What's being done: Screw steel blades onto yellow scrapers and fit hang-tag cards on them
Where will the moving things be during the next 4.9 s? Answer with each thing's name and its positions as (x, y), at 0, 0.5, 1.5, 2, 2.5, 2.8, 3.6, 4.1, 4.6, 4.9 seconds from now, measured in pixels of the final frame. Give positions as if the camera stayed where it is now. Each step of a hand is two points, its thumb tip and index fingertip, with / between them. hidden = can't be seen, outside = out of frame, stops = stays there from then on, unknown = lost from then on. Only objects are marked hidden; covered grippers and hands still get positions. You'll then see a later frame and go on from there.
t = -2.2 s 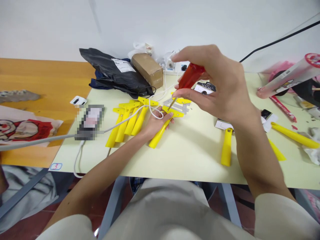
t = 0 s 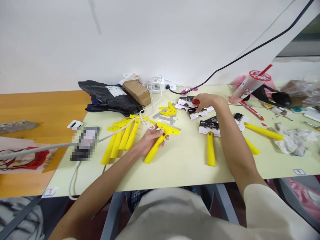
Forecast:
red-handled screwdriver: (197, 103) (194, 98) (193, 92) (206, 82) (192, 92) (205, 82) (212, 79) (213, 83) (193, 111) (197, 105)
yellow scraper: (158, 143) (161, 97) (165, 80) (175, 106) (169, 119) (176, 112) (168, 109) (178, 108) (195, 134) (203, 145)
black and white hang-tag card: (197, 112) (184, 104) (174, 107) (180, 94) (178, 101) (185, 93) (188, 94) (192, 97) (197, 124) (202, 128)
left hand: (166, 131)/(164, 127) (158, 76)/(156, 77) (169, 57)/(153, 43) (176, 74)/(173, 69) (169, 98)/(173, 94) (172, 69)/(176, 78) (191, 93)/(184, 99) (189, 119)/(180, 116) unknown
right hand: (198, 112)/(193, 104) (192, 108)/(194, 104) (180, 99)/(183, 100) (188, 88)/(192, 87) (183, 96)/(187, 94) (190, 87)/(195, 84) (192, 85)/(197, 85) (197, 89)/(199, 89) (192, 121)/(195, 117) (195, 117)/(199, 113)

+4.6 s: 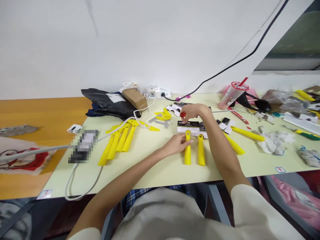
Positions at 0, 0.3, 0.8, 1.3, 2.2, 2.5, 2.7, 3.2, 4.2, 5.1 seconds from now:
red-handled screwdriver: (184, 115) (188, 109) (173, 110) (165, 115) (165, 109) (163, 113) (159, 118) (165, 122) hidden (164, 124)
yellow scraper: (186, 135) (194, 146) (195, 149) stops
black and white hang-tag card: (188, 127) (193, 130) (185, 134) stops
yellow scraper: (130, 135) (130, 135) (133, 136) (158, 143) (151, 142) (150, 143) (149, 145) (147, 149) (152, 150) (153, 147)
yellow clamp plate: hidden hidden hidden hidden (153, 115) (152, 119) (152, 124) (154, 126) (152, 129) (152, 126)
right hand: (183, 124)/(186, 120) (186, 120)/(189, 117) (173, 118)/(172, 114) (165, 119)/(163, 116) (155, 116)/(158, 116) (154, 121)/(156, 120) (156, 124)/(155, 125) (167, 125)/(162, 126) (159, 129)/(152, 124) (159, 123)/(155, 123)

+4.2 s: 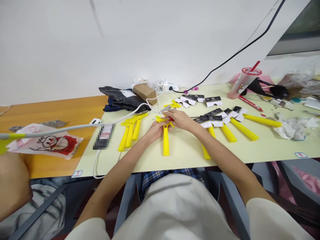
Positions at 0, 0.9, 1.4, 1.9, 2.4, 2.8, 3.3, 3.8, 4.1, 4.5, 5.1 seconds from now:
red-handled screwdriver: hidden (175, 113) (174, 113) (173, 115) (182, 114) (174, 114) (174, 112) (169, 107) (167, 108) (166, 108) (170, 108)
yellow scraper: (166, 136) (167, 132) (167, 132) (166, 132) (163, 129) (163, 129) (160, 129) (162, 129) (163, 129) stops
left hand: (170, 122)/(170, 119) (169, 119)/(168, 115) (169, 118)/(169, 117) (168, 117)/(168, 118) (163, 115)/(162, 115) (163, 116)/(162, 115) (162, 116)/(161, 114) (163, 115)/(162, 115) (164, 117)/(163, 116) (164, 118)/(163, 117) (164, 117)/(160, 113)
right hand: (170, 119)/(163, 115) (169, 113)/(166, 113) (171, 116)/(166, 114) (172, 116)/(167, 115) (177, 117)/(177, 115) (174, 118)/(172, 118) (172, 117)/(173, 117) (169, 111)/(167, 111) (167, 115)/(165, 115) (168, 114)/(167, 114) (170, 115)/(172, 116)

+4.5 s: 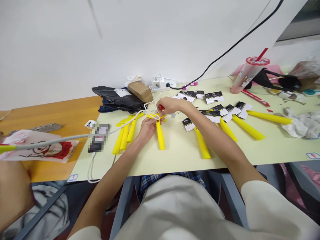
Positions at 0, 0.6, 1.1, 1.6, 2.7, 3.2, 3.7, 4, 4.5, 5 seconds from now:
red-handled screwdriver: (162, 107) (165, 108) (164, 105) (158, 104) (171, 106) (171, 97) (171, 94) (171, 95) (170, 96) (166, 99)
yellow scraper: (159, 132) (159, 132) (162, 132) (155, 132) (154, 127) stops
yellow clamp plate: (155, 117) (156, 116) hidden hidden (161, 112) (162, 114) (160, 112) (162, 112) stops
left hand: (159, 118)/(158, 117) (159, 117)/(156, 113) (166, 120)/(164, 113) (160, 116)/(159, 115) (158, 118)/(154, 116) stops
right hand: (164, 114)/(162, 114) (165, 115)/(168, 116) (165, 111)/(169, 112) (155, 106)/(159, 110) (170, 114)/(171, 110) (166, 101)/(169, 102) (166, 103)/(168, 104) (166, 102)/(166, 103) (165, 104)/(166, 105) (165, 106)/(167, 108)

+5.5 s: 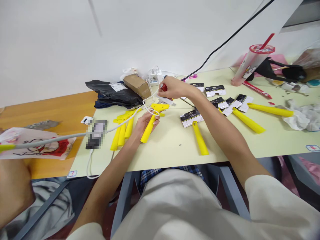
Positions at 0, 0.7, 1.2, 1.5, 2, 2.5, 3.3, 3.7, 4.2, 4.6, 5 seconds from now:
red-handled screwdriver: (164, 88) (160, 94) (163, 94) (165, 89) (163, 90) (163, 90) (182, 114) (182, 139) (174, 131) (150, 94) (151, 99)
yellow clamp plate: (161, 107) (162, 108) (157, 106) (154, 104) (154, 105) (154, 104) (154, 105) (155, 107) (153, 107) (150, 106) (151, 108)
steel blade: (164, 101) (163, 104) (158, 103) (154, 101) (154, 101) (153, 101) hidden hidden hidden hidden hidden
small metal screw: (180, 145) (180, 145) (180, 145) (180, 145) (180, 145) (180, 145) (180, 145) (176, 143) (168, 135) hidden hidden
right hand: (162, 95)/(168, 97) (156, 104)/(159, 103) (158, 102)/(159, 104) (159, 100)/(159, 100) (158, 101)/(158, 100) (157, 100)/(157, 100) (174, 119)/(174, 121) (182, 147)/(180, 145) (174, 132)/(170, 136) (151, 100)/(148, 102) (153, 104)/(153, 105)

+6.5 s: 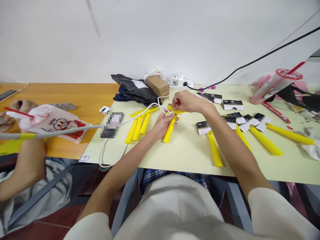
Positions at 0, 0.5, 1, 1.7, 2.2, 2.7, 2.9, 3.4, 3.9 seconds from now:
red-handled screwdriver: (178, 102) (177, 102) (203, 80) (195, 89) (184, 88) (184, 84) (185, 85) (187, 84) (185, 88)
left hand: (177, 116)/(171, 112) (177, 116)/(171, 112) (178, 119)/(175, 117) (178, 119)/(175, 118) (179, 120)/(175, 117) stops
right hand: (180, 108)/(176, 110) (178, 108)/(177, 109) (183, 63)/(193, 85) (186, 65)/(196, 91) (177, 75)/(180, 78) (180, 79)/(176, 69) (179, 85)/(177, 70) (181, 90)/(176, 74) (180, 94)/(175, 80)

